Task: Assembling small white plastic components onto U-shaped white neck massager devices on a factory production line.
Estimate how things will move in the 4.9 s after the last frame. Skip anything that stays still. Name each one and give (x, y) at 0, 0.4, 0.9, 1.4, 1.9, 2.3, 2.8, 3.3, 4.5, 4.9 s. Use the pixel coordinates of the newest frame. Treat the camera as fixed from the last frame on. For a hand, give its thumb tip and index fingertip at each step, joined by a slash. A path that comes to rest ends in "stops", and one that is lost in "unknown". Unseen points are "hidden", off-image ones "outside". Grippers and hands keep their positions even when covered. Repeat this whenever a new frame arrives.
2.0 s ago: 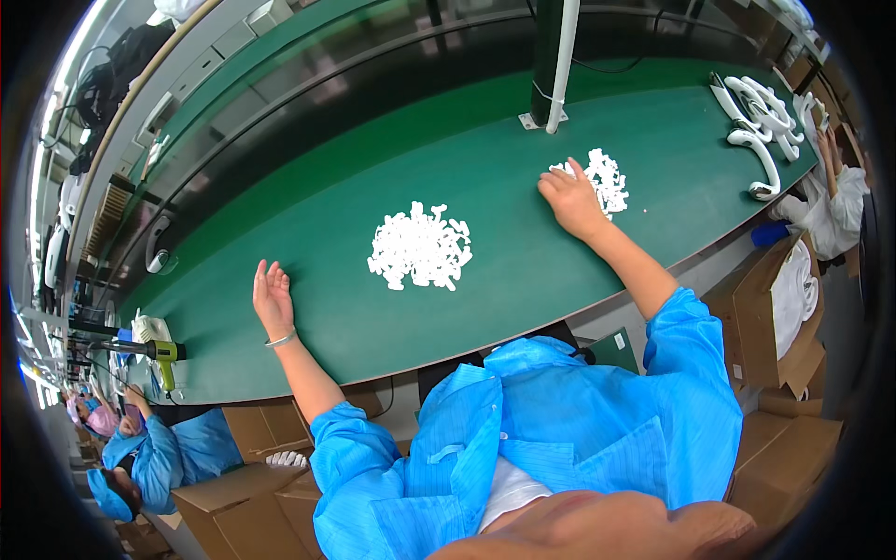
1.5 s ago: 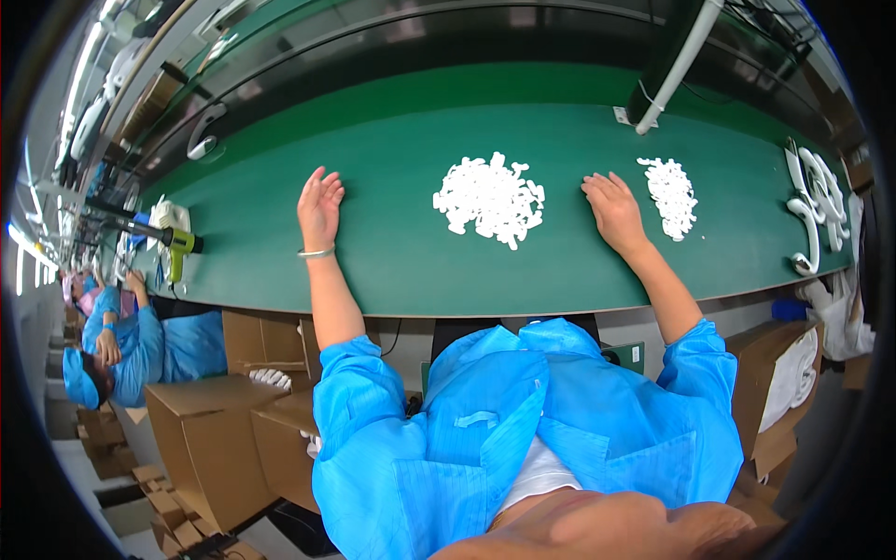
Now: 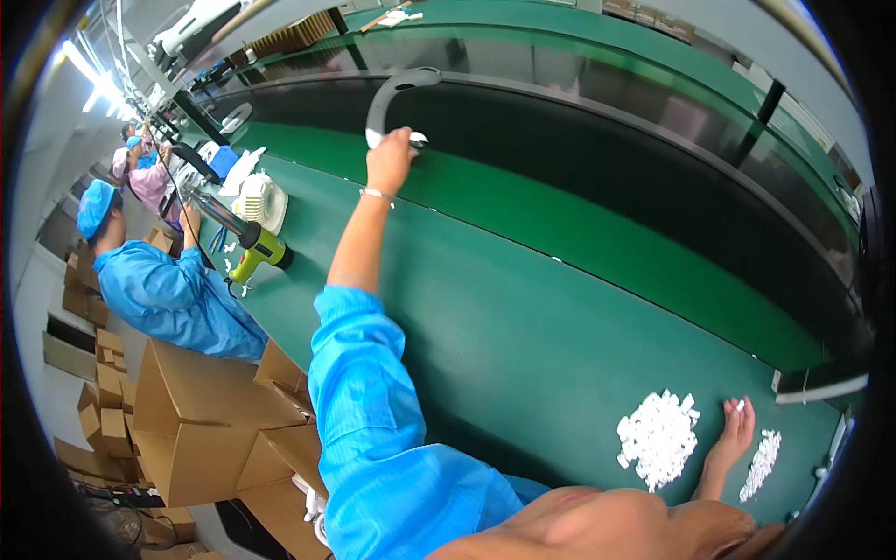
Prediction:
white U-shaped neck massager: (379, 105) (723, 360) (750, 520) (753, 466) (731, 503) (720, 514) (718, 525) (717, 542) (726, 518) (701, 505)
small white plastic cap: (739, 405) (739, 328) (728, 423) (706, 457) (744, 454) (732, 461) (718, 483) hidden hidden hidden
left hand: (414, 152)/(411, 136) (622, 391)/(640, 392) (693, 534)/(717, 531) (738, 434)/(742, 408) (731, 451)/(740, 426) (715, 471)/(733, 434) (713, 486)/(730, 451) (712, 498)/(730, 466) (704, 494)/(713, 476) (671, 468)/(676, 455)
right hand: (737, 412)/(744, 398) (743, 338)/(737, 319) (731, 427)/(727, 417) (708, 463)/(706, 451) (744, 461)/(745, 451) (728, 470)/(737, 450) (721, 488)/(722, 482) (718, 494)/(722, 488) (723, 471)/(721, 465) (689, 444)/(696, 425)

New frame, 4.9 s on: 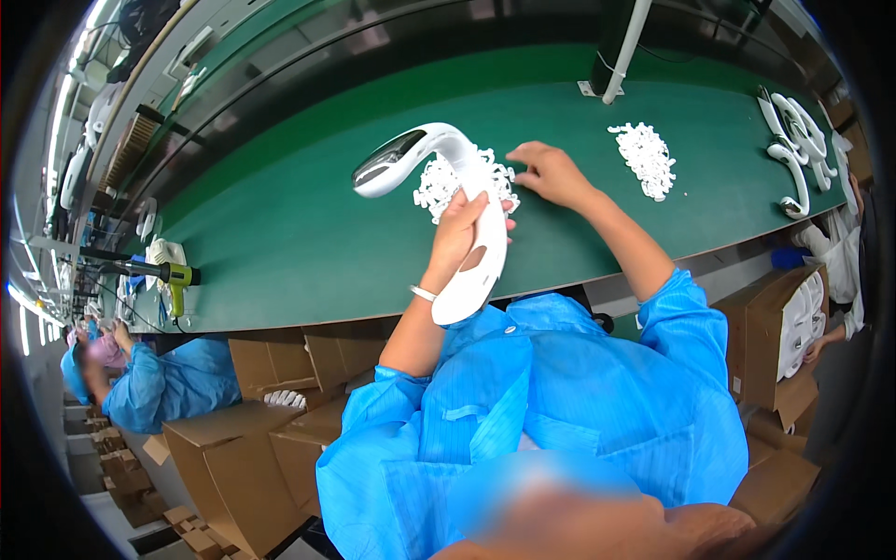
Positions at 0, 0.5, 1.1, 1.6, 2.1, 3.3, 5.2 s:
white U-shaped neck massager: (469, 175) (459, 172) (538, 177) (549, 187) (601, 179) (795, 130) hidden
small white plastic cap: (510, 171) (533, 166) hidden hidden hidden hidden hidden
left hand: (484, 193)/(491, 185) (495, 187)/(485, 160) (536, 196)/(524, 160) (531, 187)/(532, 165) (540, 187)/(534, 170) (356, 200)/(349, 192) (220, 210)/(207, 209)
right hand: (522, 178)/(514, 160) (542, 161)/(535, 158) (547, 190)/(545, 177) (555, 188)/(550, 178) (565, 209)/(555, 206) (790, 151)/(793, 170) (554, 153)/(550, 133)

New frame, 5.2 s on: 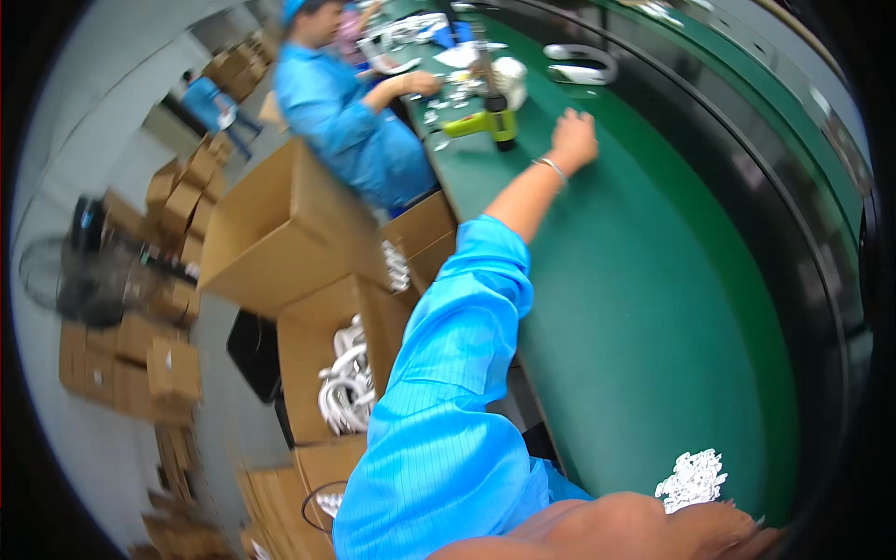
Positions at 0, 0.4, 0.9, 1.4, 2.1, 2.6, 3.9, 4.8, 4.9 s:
white U-shaped neck massager: (595, 63) (599, 78) (655, 74) (813, 309) (777, 354) (748, 503) hidden hidden hidden
small white plastic cap: hidden hidden hidden hidden hidden (721, 551) (707, 541) stops
left hand: (590, 142)/(583, 122) (594, 86)/(593, 61) (631, 117)/(627, 92) (720, 278)/(716, 236) (677, 291)/(681, 286) (692, 412)/(693, 418) (697, 546)/(710, 535) stops
right hand: (710, 522)/(726, 508) (709, 524)/(722, 518) (714, 521)/(725, 515) (709, 490)/(715, 483) (719, 483)/(722, 475) (721, 553)/(733, 549) (700, 549)/(706, 546) stops

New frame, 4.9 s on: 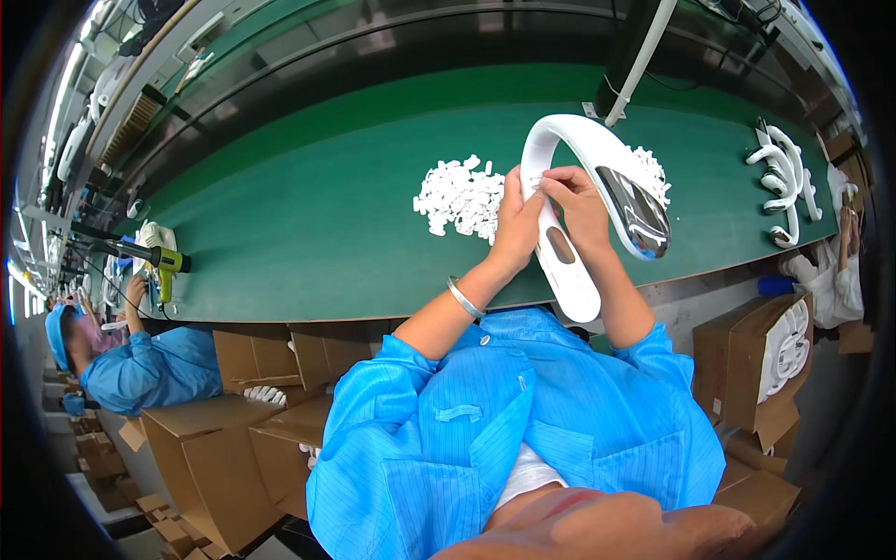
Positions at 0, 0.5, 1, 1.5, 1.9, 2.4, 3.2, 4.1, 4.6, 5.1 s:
white U-shaped neck massager: (557, 154) (570, 170) (577, 191) (490, 186) (416, 166) (481, 154) (686, 164) (757, 181) (757, 171) (762, 181)
small white plastic cap: hidden hidden hidden hidden (494, 162) (514, 146) (531, 171) stops
left hand: (539, 190)/(535, 168) (535, 191)/(536, 171) (542, 198)/(540, 176) (477, 188)/(489, 185) (448, 186)/(451, 185) (476, 165)/(487, 162) (684, 138)/(686, 123) (472, 180)/(474, 160) (388, 207)/(381, 183) (687, 191)/(689, 145)
right hand: (545, 183)/(545, 180) (551, 195)/(550, 193) (556, 201)/(554, 182) (529, 158)/(518, 148) (505, 163)/(502, 159) (524, 146)/(515, 146) (721, 231)/(704, 222) (760, 218)/(758, 226) (718, 187)/(745, 194) (780, 200)/(811, 212)

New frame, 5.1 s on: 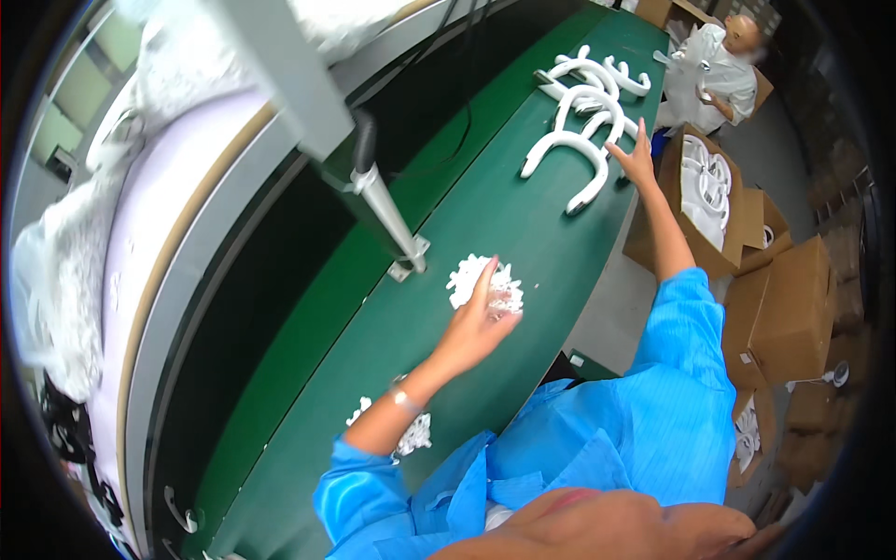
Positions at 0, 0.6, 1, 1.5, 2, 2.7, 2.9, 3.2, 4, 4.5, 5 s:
white U-shaped neck massager: (596, 97) (599, 91) (601, 78) (604, 35) (610, 25) hidden hidden hidden hidden hidden hidden
white U-shaped neck massager: (577, 144) (574, 130) (590, 101) (610, 42) (620, 21) (654, 39) (670, 48) (670, 48) hidden hidden hidden
white U-shaped neck massager: (178, 511) (178, 511) (178, 511) (178, 511) (178, 511) (178, 511) (178, 511) (178, 511) (178, 511) (178, 511) (186, 477)
white U-shaped neck massager: (629, 126) (633, 123) (635, 117) (636, 66) (637, 52) hidden hidden hidden hidden hidden hidden
bunch of white neck massagers: (598, 76) (590, 79) (594, 73) (604, 45) (617, 41) stops
small white plastic cap: (401, 377) (401, 377) (401, 377) (401, 377) (401, 377) (401, 377) (401, 377) (401, 377) (414, 363) (422, 355) (418, 385)
left hand: (517, 318)/(491, 261) (615, 164)/(579, 140) (608, 143)/(591, 117) (615, 81)/(602, 64) (624, 70)/(610, 53) (630, 338)/(616, 341) (617, 389)/(609, 396) (604, 404)/(599, 408) (450, 528)/(433, 535) (197, 505)/(198, 513) (212, 479)/(212, 478)
right hand: (606, 146)/(641, 118) (578, 92)/(589, 73) (587, 76)/(593, 67) (600, 46)/(606, 40) (606, 34)/(611, 23) (650, 128)/(645, 129) (662, 123)/(655, 125) (621, 136)/(616, 138) (416, 365)/(391, 371) (442, 344)/(428, 344) (448, 342)/(435, 339)

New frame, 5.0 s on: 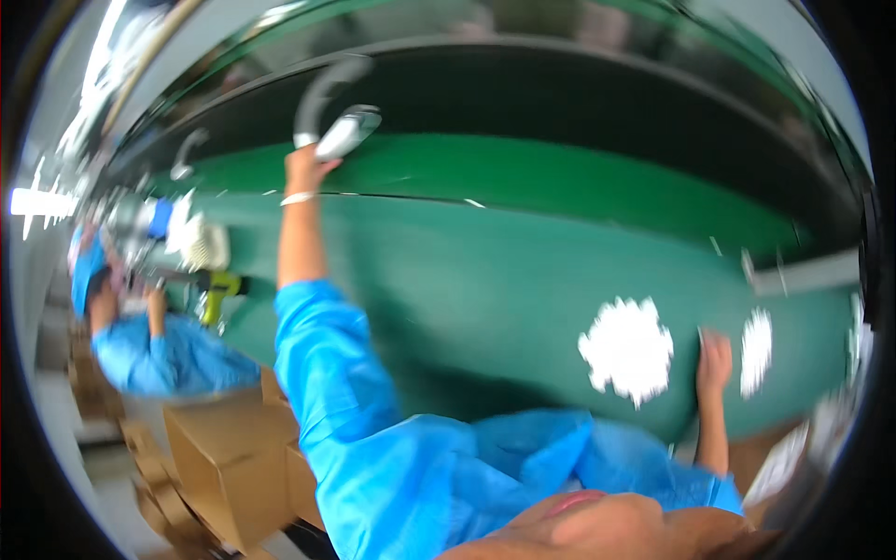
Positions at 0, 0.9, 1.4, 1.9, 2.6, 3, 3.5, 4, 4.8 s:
white U-shaped neck massager: (316, 112) (675, 351) (682, 369) (667, 380) (683, 363) (655, 365) (630, 414) (645, 410) (684, 395)
small white plastic cap: (690, 349) (673, 394) hidden hidden hidden hidden hidden hidden hidden
left hand: (325, 148)/(324, 147) (663, 385)/(672, 350) (658, 403)/(666, 367) (657, 404)/(669, 388) (663, 399)/(671, 379) (661, 389)/(669, 371) (658, 429)/(666, 402) (661, 416)/(673, 393) (644, 393)/(658, 375)
right hand: (705, 344)/(706, 333) (677, 381)/(671, 377) (665, 394)/(668, 370) (662, 395)/(656, 381) (660, 384)/(678, 357) (671, 386)/(669, 359) (637, 449)/(689, 414) (657, 424)/(691, 409) (641, 413)/(649, 411)

